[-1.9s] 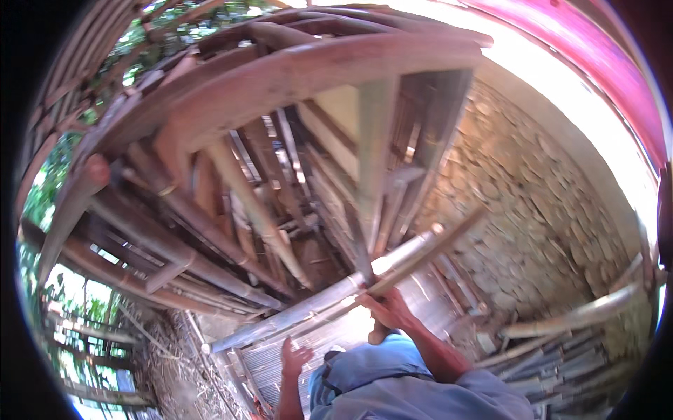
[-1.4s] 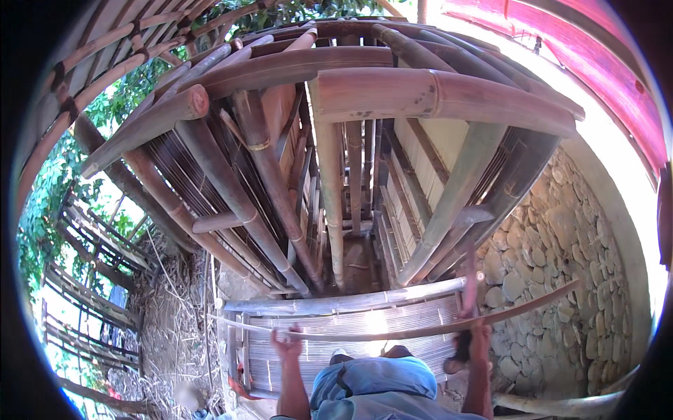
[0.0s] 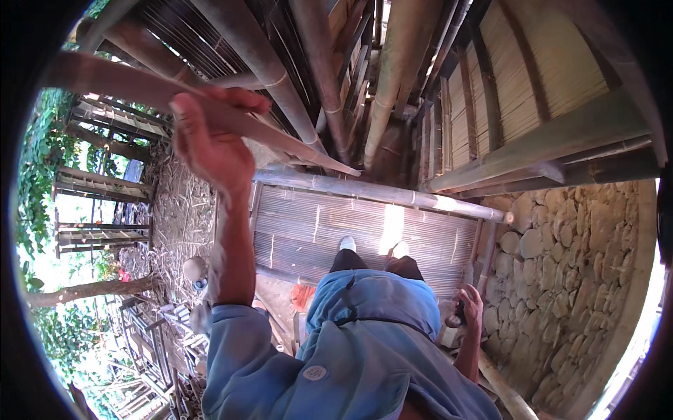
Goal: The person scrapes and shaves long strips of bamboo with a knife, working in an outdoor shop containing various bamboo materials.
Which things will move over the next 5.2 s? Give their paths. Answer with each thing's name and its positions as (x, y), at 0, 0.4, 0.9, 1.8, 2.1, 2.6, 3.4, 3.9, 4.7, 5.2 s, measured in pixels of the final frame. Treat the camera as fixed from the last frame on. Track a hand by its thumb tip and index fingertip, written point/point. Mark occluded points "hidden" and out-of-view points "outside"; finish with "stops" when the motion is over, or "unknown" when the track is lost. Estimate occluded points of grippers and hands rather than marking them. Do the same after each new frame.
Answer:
large knife with dark handle: (461, 304) (456, 297) (450, 256) (440, 186) (422, 193) (437, 200) (446, 191) (452, 228) (448, 203) (418, 182)
long flat bamboo strip: (216, 113) (280, 87) (321, 142) (389, 186) (397, 187) (410, 190) (451, 188) (460, 242) (438, 211) (404, 159)
left hand: (171, 106)/(215, 87) (304, 112)/(317, 106) (330, 137)/(330, 122) (385, 180)/(375, 157) (392, 178)/(385, 156) (403, 175)/(399, 156) (424, 158)/(440, 142) (572, 182)/(549, 162) (533, 176)/(516, 161) (424, 100)/(417, 85)
right hand: (462, 291)/(465, 285) (447, 304)/(461, 290) (444, 286)/(460, 262) (440, 280)/(464, 224) (424, 279)/(448, 219) (431, 275)/(462, 217) (449, 258)/(466, 219) (446, 264)/(466, 238) (444, 240)/(458, 211) (411, 216)/(408, 193)

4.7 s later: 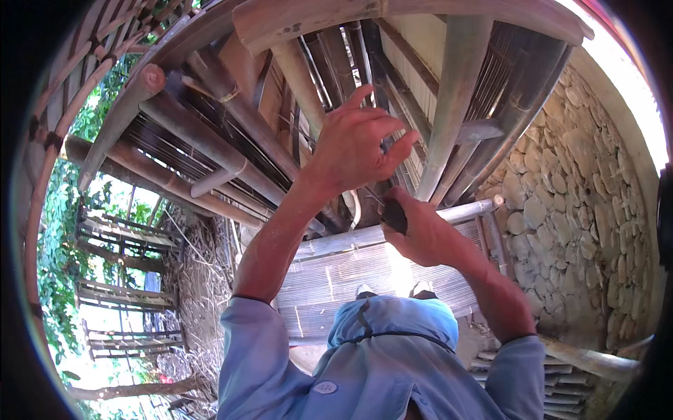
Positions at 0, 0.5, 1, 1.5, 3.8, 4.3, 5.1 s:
large knife with dark handle: (379, 198) (348, 194) (349, 178) (375, 181) hidden (124, 65) (132, 157)
long flat bamboo strip: (352, 202) (326, 182) (324, 170) (341, 174) hidden (335, 26) (165, 168)
left hand: (409, 137)/(394, 137) (321, 138)/(312, 131) (318, 133)/(312, 126) (352, 131)/(343, 116) unknown
right hand: (390, 228)/(391, 202) (349, 219)/(347, 206) (358, 199)/(359, 182) (382, 193)/(385, 179) unknown

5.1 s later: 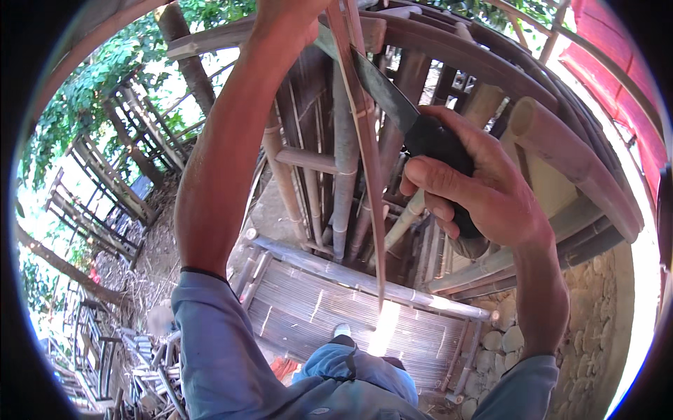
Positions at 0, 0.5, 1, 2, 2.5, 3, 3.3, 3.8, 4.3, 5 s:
large knife with dark handle: (408, 119) (340, 160) (330, 182) (355, 240) (348, 248) (344, 267) (349, 288) (365, 292) (357, 293) (367, 316)
long flat bamboo strip: (366, 142) (320, 166) (299, 173) (322, 201) (317, 210) (308, 220) (315, 234) (330, 232) (316, 237) (316, 244)
thin pale bamboo strip: hidden hidden (283, 88) (320, 152) (314, 186) (324, 204) (332, 217) (352, 220) (342, 227) (299, 242)
left hand: outside (280, 37)/(281, 37) (277, 48)/(277, 49) (303, 38)/(301, 40) (308, 153)/(305, 149) (321, 187)/(321, 184) (331, 190)/(327, 184) (344, 173)/(341, 163) (329, 171)/(324, 168) (330, 260)/(328, 255)
right hand: (414, 161)/(409, 129) (347, 197)/(350, 174) (346, 216)/(345, 195) (357, 260)/(352, 246) (352, 268)/(355, 242) (350, 284)/(353, 266) (348, 301)/(353, 283) (367, 310)/(372, 295) (359, 312)/(359, 304) (367, 327)/(373, 317)

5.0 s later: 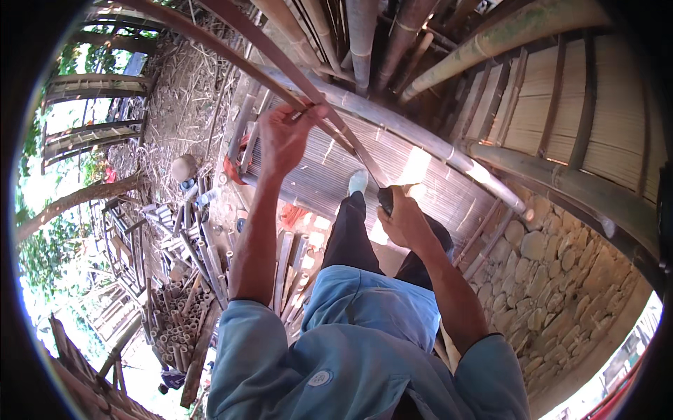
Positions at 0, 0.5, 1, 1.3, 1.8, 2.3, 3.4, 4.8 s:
large knife with dark handle: (382, 191) (383, 193) (379, 184) (383, 186) (378, 186) (383, 185) (390, 207) (474, 247)
long flat bamboo strip: (300, 82) (302, 91) (321, 95) (324, 100) (323, 114) (325, 122) (306, 142) (204, 211)
thin pale bamboo strip: (268, 82) (259, 114) (286, 113) (302, 98) (297, 128) (304, 136) (293, 154) (328, 73)
left hand: (324, 109)/(321, 99) (315, 100)/(311, 92) (315, 88)/(308, 79) (324, 95)/(313, 80) (339, 126)/(337, 116) (337, 130)/(333, 121) (270, 124)/(284, 123) (147, 226)/(161, 201)
right hand: (379, 209)/(391, 193) (385, 215)/(395, 199) (385, 209)/(394, 197) (385, 206)/(395, 199) (379, 202)/(383, 196) (385, 199)/(390, 190) (393, 223)/(400, 221) (467, 258)/(483, 253)

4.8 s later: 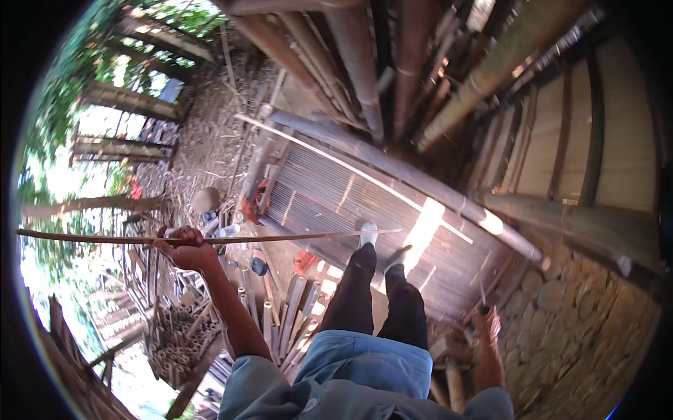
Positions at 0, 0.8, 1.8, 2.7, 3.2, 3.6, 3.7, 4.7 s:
large knife with dark handle: (484, 299) (358, 217) (168, 197) (138, 220) (136, 191) (135, 143) (135, 129) (157, 122)
long flat bamboo strip: (205, 241) (168, 233) (159, 191) (127, 195) (120, 181) (137, 159) (140, 158) (154, 182)
left hand: (151, 244)/(167, 225) (204, 301)/(207, 296) (174, 233)/(183, 221) (134, 221)/(138, 218) (124, 206)/(131, 197) (141, 227)/(147, 224) (144, 233)/(150, 230) (154, 274)/(158, 270)
right hand: (476, 311)/(493, 305) (376, 247)/(389, 243) (167, 196)/(190, 175) (132, 220)/(146, 196) (133, 186)/(143, 163) (134, 140)/(151, 122) (134, 127)/(152, 110) (156, 116)/(171, 104)

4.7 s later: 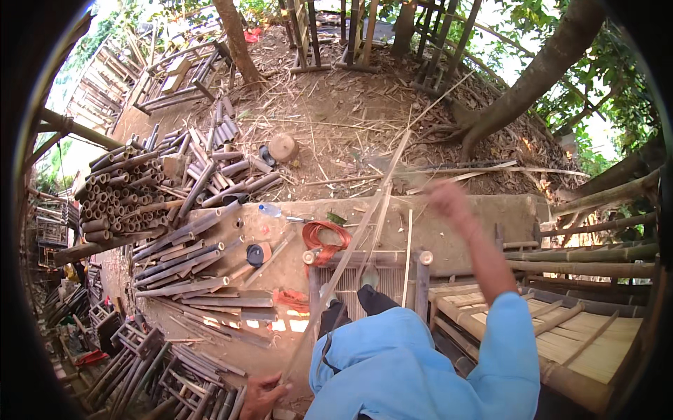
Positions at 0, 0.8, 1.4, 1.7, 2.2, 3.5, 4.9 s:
large knife with dark handle: (408, 176) (362, 264) (404, 200) (414, 188) (446, 163) (449, 144) (490, 156)
long flat bamboo strip: (347, 255) (378, 234) (376, 217) (388, 223) (384, 265) (391, 232) (395, 220)
left hand: (291, 385)/(292, 378) (370, 275)/(373, 279) (336, 332)/(341, 323) (322, 351)/(326, 347) (298, 382)/(303, 370) (316, 360)/(322, 359) (271, 356)/(263, 362)
right hand: (421, 187)/(434, 192) (374, 277)/(396, 268) (415, 223)/(434, 232) (419, 196)/(440, 205) (458, 180)/(467, 188) (455, 159)/(466, 182) (485, 153)/(486, 181)

